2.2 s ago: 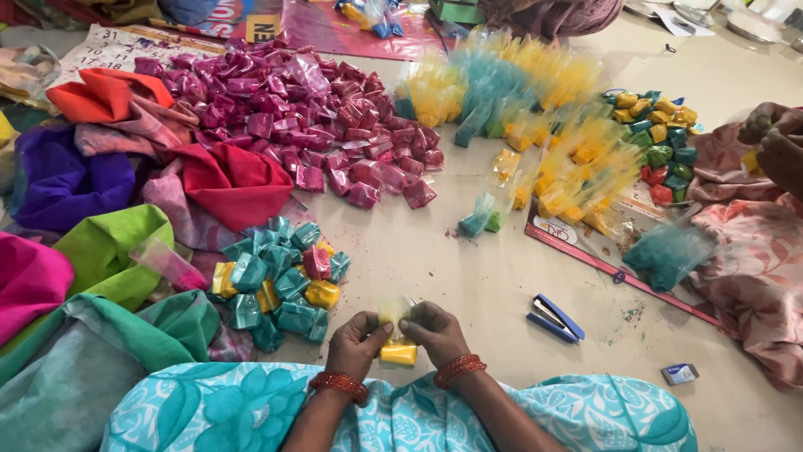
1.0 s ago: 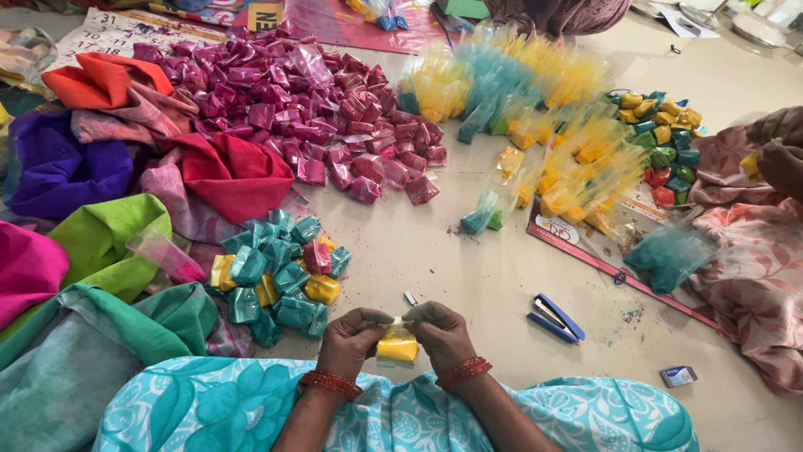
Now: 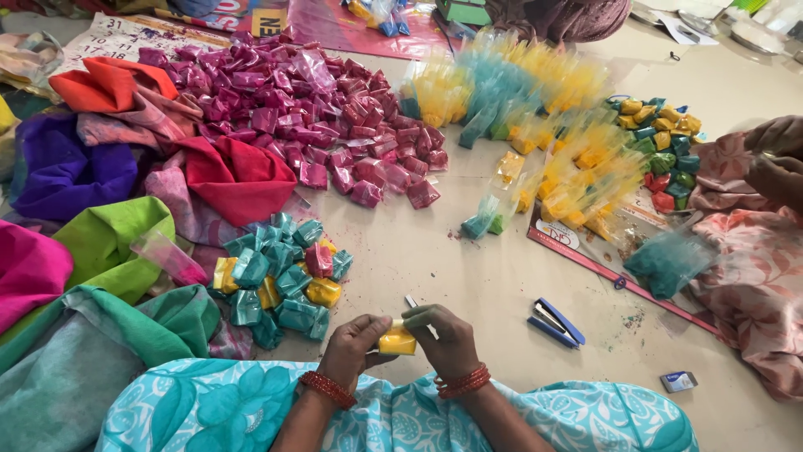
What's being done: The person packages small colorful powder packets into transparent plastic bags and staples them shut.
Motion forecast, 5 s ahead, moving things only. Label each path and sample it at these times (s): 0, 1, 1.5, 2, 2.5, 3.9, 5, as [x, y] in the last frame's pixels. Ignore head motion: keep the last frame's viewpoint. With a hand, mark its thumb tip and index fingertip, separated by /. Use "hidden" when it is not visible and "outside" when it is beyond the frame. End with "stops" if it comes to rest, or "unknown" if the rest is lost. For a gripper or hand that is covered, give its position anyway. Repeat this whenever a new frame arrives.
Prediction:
yellow powder packet: [398, 342] [386, 345] [388, 343] [392, 344] [387, 353] [340, 299] [340, 299]
blue stapler: [556, 324] [556, 324] [556, 324] [420, 325] hidden [554, 298] [554, 298]
teal powder packet: [476, 225] [476, 225] [476, 225] [476, 225] [476, 225] [393, 313] [414, 317]
left hand: [385, 320]/[394, 326] [377, 346]/[379, 333] [376, 344]/[375, 335] [383, 346]/[381, 337] [385, 346]/[382, 339] [350, 295]/[382, 284] [375, 308]/[403, 313]
right hand: [411, 327]/[411, 323] [396, 342]/[397, 339] [474, 319]/[489, 282] [416, 338]/[416, 318] [402, 349]/[400, 339] [449, 293]/[442, 294] [463, 307]/[457, 296]

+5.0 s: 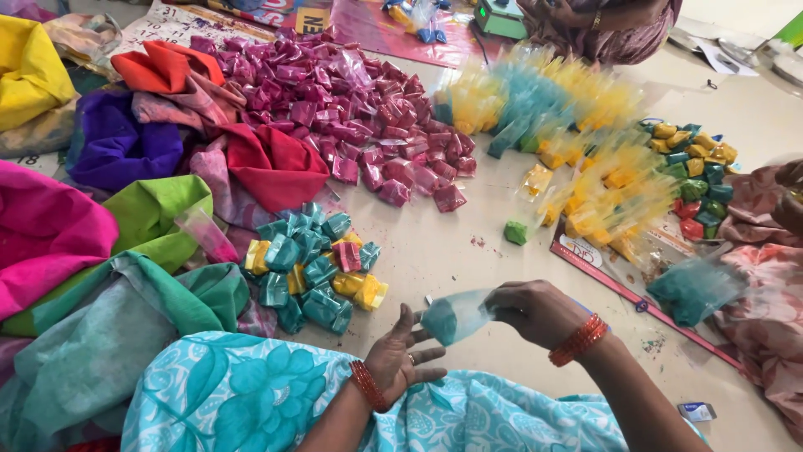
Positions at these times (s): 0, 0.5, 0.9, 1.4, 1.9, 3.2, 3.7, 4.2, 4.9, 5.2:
teal powder packet: [444, 320] [471, 313] [440, 342] [452, 349] [479, 363] [455, 357] [453, 363] [447, 346] [422, 346] [425, 345]
left hand: [404, 307]/[428, 316] [406, 309]/[423, 317] [417, 310]/[442, 314] [447, 321]/[455, 317] [479, 346]/[482, 332] [447, 322]/[460, 324] [434, 314]/[458, 305] [435, 311]/[447, 307] [421, 340]/[415, 330] [420, 341]/[411, 331]
right hand: [495, 316]/[489, 305] [477, 316]/[487, 323] [486, 336]/[480, 331] [492, 314]/[493, 309] [482, 309]/[483, 300] [516, 283]/[532, 258] [471, 332]/[465, 324] [464, 334]/[480, 321] [438, 335]/[446, 325] [437, 339]/[441, 326]

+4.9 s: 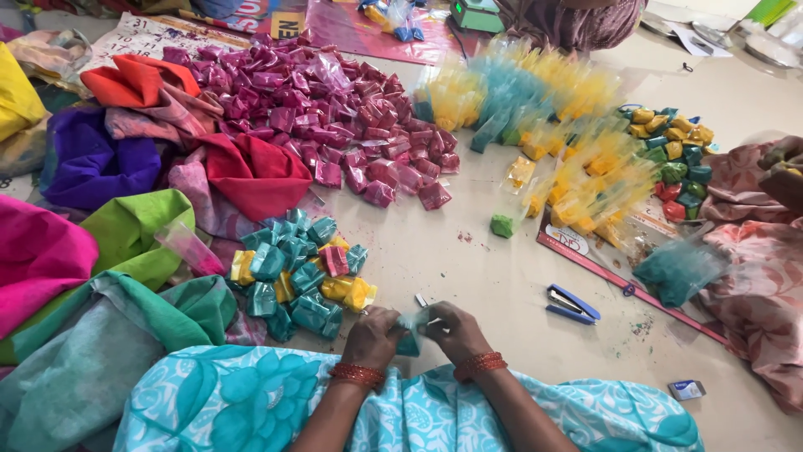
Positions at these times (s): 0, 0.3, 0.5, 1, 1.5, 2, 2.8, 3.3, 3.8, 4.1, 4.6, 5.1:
teal powder packet: [406, 339] [410, 337] [406, 338] [409, 335] [411, 334] [413, 333] [410, 329] [415, 336] [426, 339] [417, 342] [412, 338] [411, 336]
left hand: [405, 333]/[399, 323] [405, 334]/[395, 325] [401, 327]/[395, 322] [402, 332]/[396, 324] [399, 330]/[398, 322] [402, 332]/[399, 323] [400, 328]/[394, 321] [407, 318]/[407, 316] [397, 314]/[411, 311] [408, 321]/[402, 297] [398, 318]/[403, 311] [400, 319]/[395, 300]
right hand: [422, 326]/[430, 316] [423, 331]/[426, 318] [420, 331]/[427, 323] [418, 334]/[425, 323] [421, 332]/[425, 323] [420, 332]/[424, 321] [418, 329]/[425, 321] [418, 321]/[420, 320] [432, 315]/[427, 309] [434, 311]/[422, 304] [430, 317]/[427, 313] [426, 318]/[421, 306]

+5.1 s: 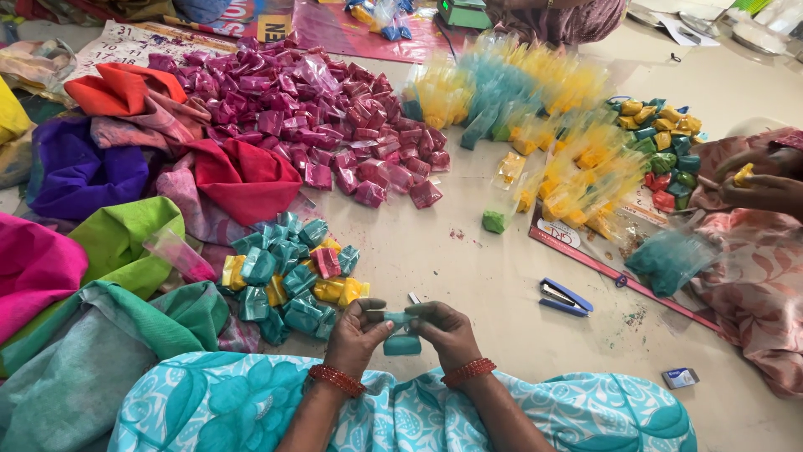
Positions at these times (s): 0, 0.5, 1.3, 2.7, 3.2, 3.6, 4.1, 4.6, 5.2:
blue stapler: [566, 298] [566, 298] [566, 298] [504, 290] [433, 319] [409, 330] [433, 303] [550, 291] [550, 291]
teal powder packet: [401, 342] [403, 334] [401, 337] [401, 340] [403, 338] [399, 337] [398, 323] [327, 286] [327, 286]
left hand: [390, 324]/[385, 306] [385, 316]/[390, 313] [395, 329]/[396, 325] [392, 337]/[390, 336] [394, 337]/[392, 333] [386, 338]/[395, 330] [381, 334]/[390, 319] [388, 319]/[381, 281] [385, 305]/[384, 280]
right hand: [416, 322]/[411, 311] [416, 321]/[415, 313] [420, 324]/[413, 309] [495, 299]/[515, 287] [430, 337]/[426, 304] [410, 342]/[407, 318] [426, 331]/[425, 301] [505, 236]/[520, 205] [534, 204]/[527, 196]

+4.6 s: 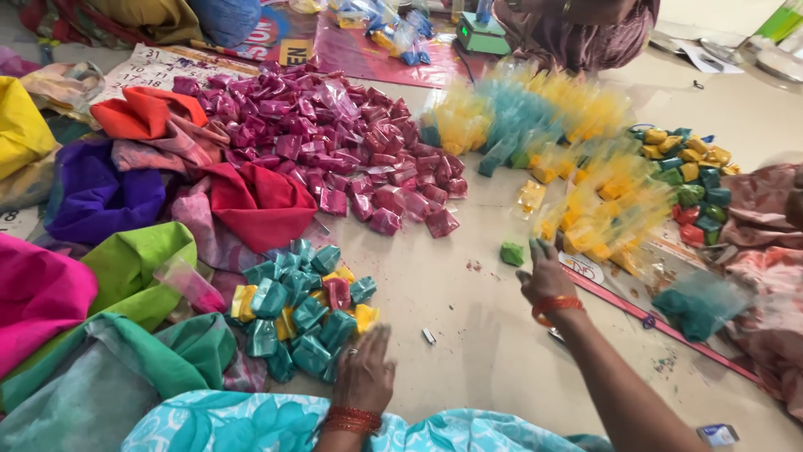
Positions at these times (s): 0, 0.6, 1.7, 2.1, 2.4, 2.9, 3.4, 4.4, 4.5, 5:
green powder packet: [512, 254] [506, 260] [473, 371] [469, 371] [419, 390] [412, 361] [470, 371] [414, 385] [417, 387] [447, 403]
left hand: [393, 364]/[386, 323] [390, 349]/[389, 321] [393, 374]/[391, 341] [392, 354]/[400, 352] [390, 350]/[432, 367] [384, 351]/[390, 336] [377, 350]/[389, 346] [412, 360]/[418, 347] [415, 361]/[422, 348] [438, 375]/[453, 370]
right hand: [518, 273]/[535, 240] [549, 240]/[542, 232] [489, 355]/[497, 334] [480, 346]/[481, 354] [449, 352]/[443, 365] [445, 355]/[437, 350] [482, 357]/[483, 362] [450, 359]/[442, 339] [452, 359]/[447, 344] [457, 353]/[457, 345]

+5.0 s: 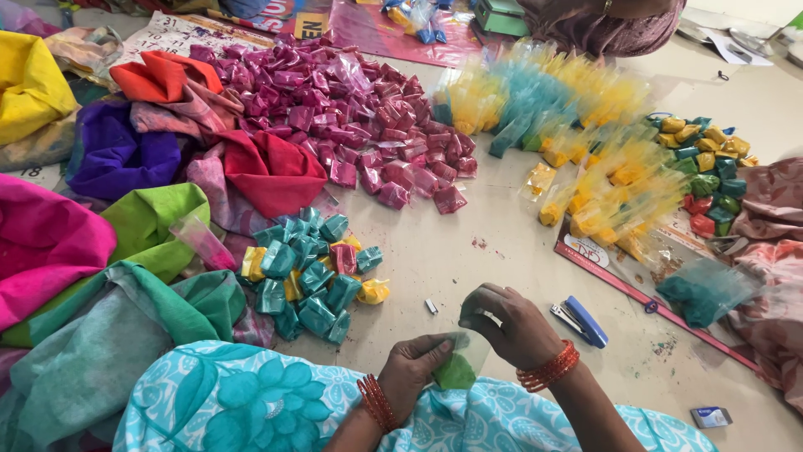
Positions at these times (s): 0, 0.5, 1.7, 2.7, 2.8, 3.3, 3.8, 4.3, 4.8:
green powder packet: [454, 369] [463, 368] [447, 362] [445, 352] [438, 346] [442, 347] [445, 352] [443, 348] [422, 348]
left hand: [446, 344]/[461, 341] [465, 349]/[463, 342] [427, 317]/[442, 310] [431, 321]/[444, 317] [422, 314]/[435, 310] [431, 319]/[440, 317] [448, 330]/[451, 321] [447, 346]/[445, 334] [409, 340]/[413, 330]
right hand: [467, 323]/[467, 316] [461, 317]/[466, 311] [472, 331]/[465, 297] [477, 306]/[484, 302] [458, 341]/[466, 333] [462, 332]/[468, 320] [459, 329]/[460, 323] [451, 334]/[456, 327] [441, 336]/[436, 327]

